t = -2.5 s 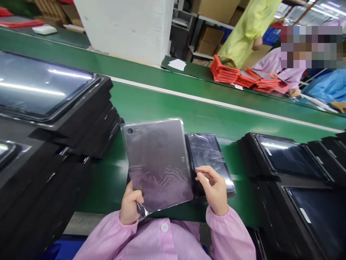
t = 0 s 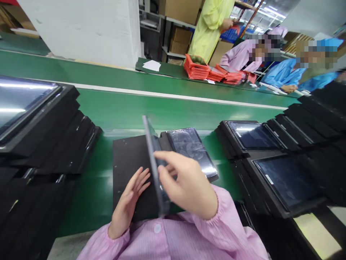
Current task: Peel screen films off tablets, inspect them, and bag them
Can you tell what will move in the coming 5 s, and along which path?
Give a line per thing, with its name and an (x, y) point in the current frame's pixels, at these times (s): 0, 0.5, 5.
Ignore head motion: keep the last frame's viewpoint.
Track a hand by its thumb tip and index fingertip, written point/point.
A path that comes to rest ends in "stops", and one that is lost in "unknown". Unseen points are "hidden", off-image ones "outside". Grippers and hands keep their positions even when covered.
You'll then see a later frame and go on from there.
gray tablet: (155, 165) (148, 174) hidden
gray tablet: (192, 150) (189, 155) (242, 123)
black foam tray: (162, 170) (168, 166) (232, 137)
black foam tray: (19, 144) (19, 144) outside
gray tablet: (22, 107) (22, 107) (14, 135)
clear screen film with label: (22, 107) hidden (15, 135)
left hand: (131, 187)/(140, 171) (135, 186)/(135, 180) unknown
right hand: (162, 168)/(150, 158) (207, 153)/(208, 151) (76, 100)/(94, 112)

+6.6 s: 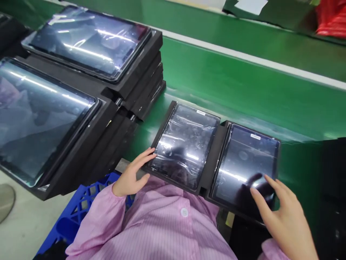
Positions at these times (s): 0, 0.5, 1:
clear screen film with label: (184, 147) (186, 142) (183, 133)
left hand: (150, 172)/(156, 154) (157, 166)/(157, 168) (147, 150)/(142, 154)
right hand: (256, 190)/(264, 176) (221, 152)/(217, 134) (223, 136)/(218, 134)

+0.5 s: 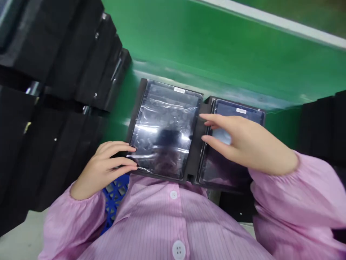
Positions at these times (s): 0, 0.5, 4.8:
clear screen film with label: (164, 130) (159, 120) (163, 133)
left hand: (135, 164)/(136, 166) (116, 148)/(114, 153) (124, 166)/(124, 168)
right hand: (205, 136)/(199, 115) (207, 115)/(202, 114) (226, 109)/(228, 83)

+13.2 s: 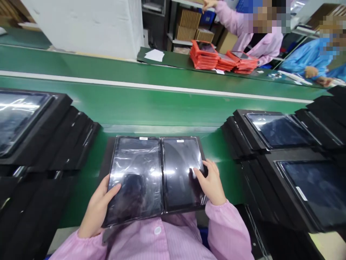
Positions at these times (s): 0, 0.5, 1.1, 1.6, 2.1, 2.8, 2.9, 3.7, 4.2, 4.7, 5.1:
gray tablet: (135, 179) (136, 178) (120, 179) (136, 165) (176, 154) (180, 144) (178, 141) (168, 139) (171, 139) (170, 136) (169, 133)
gray tablet: (183, 174) (187, 172) (157, 172) (145, 163) (163, 156) (169, 143) (168, 141) (161, 139) (164, 139) (163, 136) (163, 133)
clear screen film with label: (135, 179) (136, 178) (120, 179) hidden hidden hidden hidden hidden hidden hidden hidden
clear screen film with label: (183, 174) (187, 172) (157, 172) (145, 163) (159, 157) (166, 144) (164, 141) (158, 140) (161, 139) (159, 136) (158, 133)
left hand: (120, 179)/(115, 172) (119, 177)/(121, 167) (117, 177)/(123, 166) (123, 172)/(124, 159) (145, 123)/(163, 125) (157, 124)/(167, 130) (156, 124)/(167, 130) (156, 125)/(163, 134) (157, 124)/(166, 136) (156, 128)/(166, 132) (155, 129)/(167, 132)
right hand: (194, 167)/(199, 162) (205, 168)/(206, 156) (174, 167)/(178, 155) (167, 166)/(176, 147) (135, 150)/(148, 107) (177, 135)/(174, 110) (174, 139)/(172, 111) (166, 144)/(166, 116) (171, 138)/(169, 116) (170, 137)/(167, 115) (171, 137)/(166, 115)

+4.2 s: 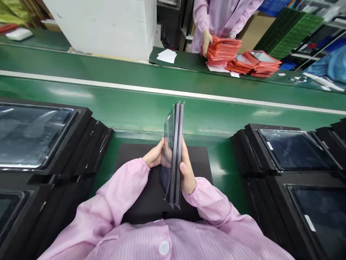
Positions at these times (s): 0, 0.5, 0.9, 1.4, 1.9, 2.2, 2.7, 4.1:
gray tablet: (179, 155) (177, 151) (177, 148) (179, 146) (179, 145) (178, 145) (174, 151) (177, 170)
gray tablet: (172, 155) (171, 151) (171, 148) (172, 145) (172, 145) (171, 145) (168, 150) (169, 169)
clear screen film with label: (169, 155) (167, 151) (167, 148) (167, 145) (168, 145) (168, 145) (165, 150) (165, 170)
right hand: (180, 161)/(179, 135) (179, 160)/(176, 135) (179, 159)/(176, 135) (181, 156)/(175, 134) (181, 156)/(177, 133) (180, 155)/(178, 133) (176, 169)/(176, 139) (175, 194)/(178, 156)

